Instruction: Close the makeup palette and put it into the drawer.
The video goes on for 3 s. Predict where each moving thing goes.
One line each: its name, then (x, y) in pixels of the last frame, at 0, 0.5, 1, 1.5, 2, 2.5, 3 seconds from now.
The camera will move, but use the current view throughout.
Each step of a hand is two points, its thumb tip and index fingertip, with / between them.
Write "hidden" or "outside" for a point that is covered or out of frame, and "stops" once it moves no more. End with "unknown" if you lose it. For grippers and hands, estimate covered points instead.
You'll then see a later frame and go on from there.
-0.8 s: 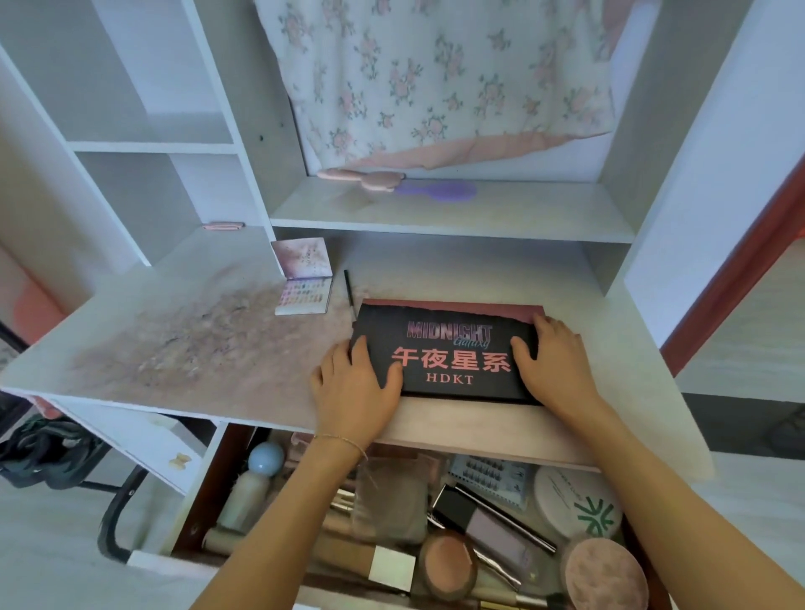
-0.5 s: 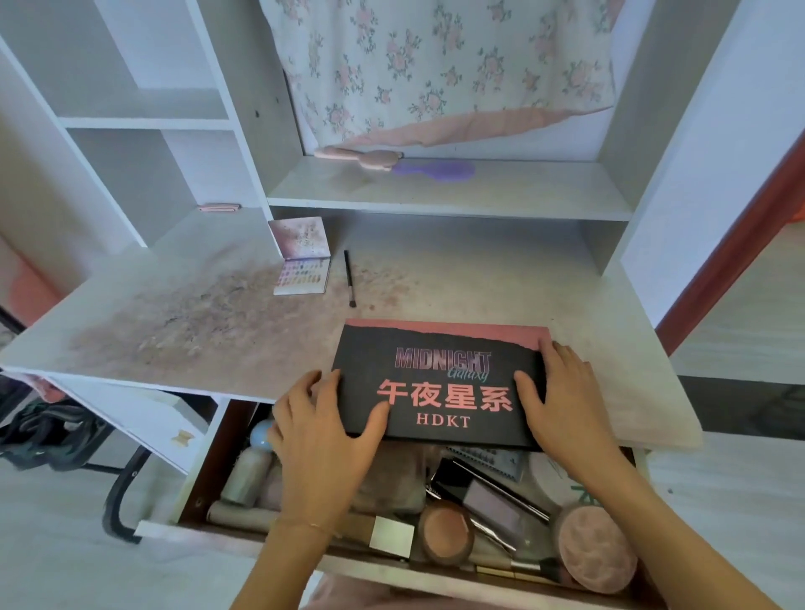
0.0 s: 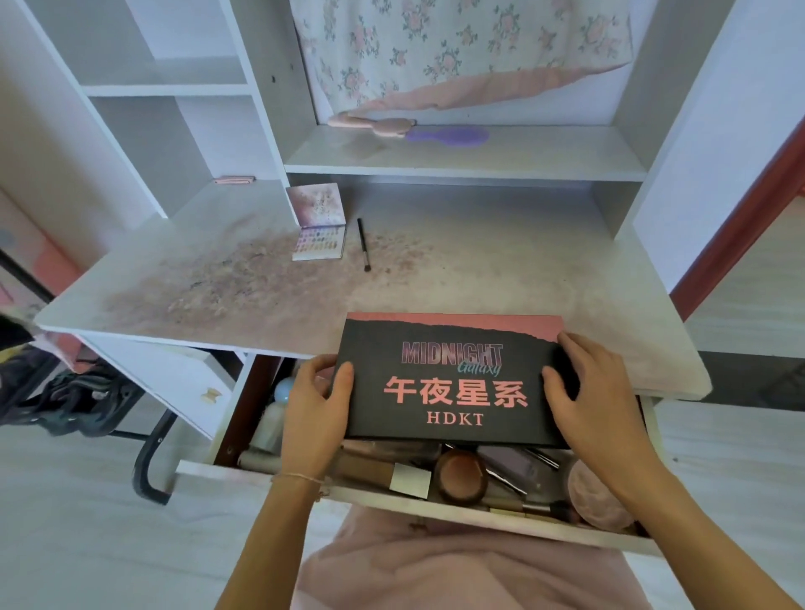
black Midnight Galaxy makeup palette: (453, 379) (355, 444) (381, 420) (427, 419) (436, 421) hidden hidden
white vanity drawer: (421, 491) (421, 491) (421, 491) (421, 491) (428, 491) (432, 419) (437, 405)
left hand: (348, 360)/(341, 352) (241, 390)/(255, 380) (300, 377)/(299, 374) (367, 418)/(357, 400) (369, 440)/(369, 418) (387, 359)/(383, 335) (399, 441)/(418, 404)
right hand: (544, 366)/(557, 328) (404, 405)/(392, 377) (392, 451)/(383, 408) (436, 450)/(428, 415) (431, 498)/(453, 488) (438, 402)/(463, 361) (480, 455)/(455, 420)

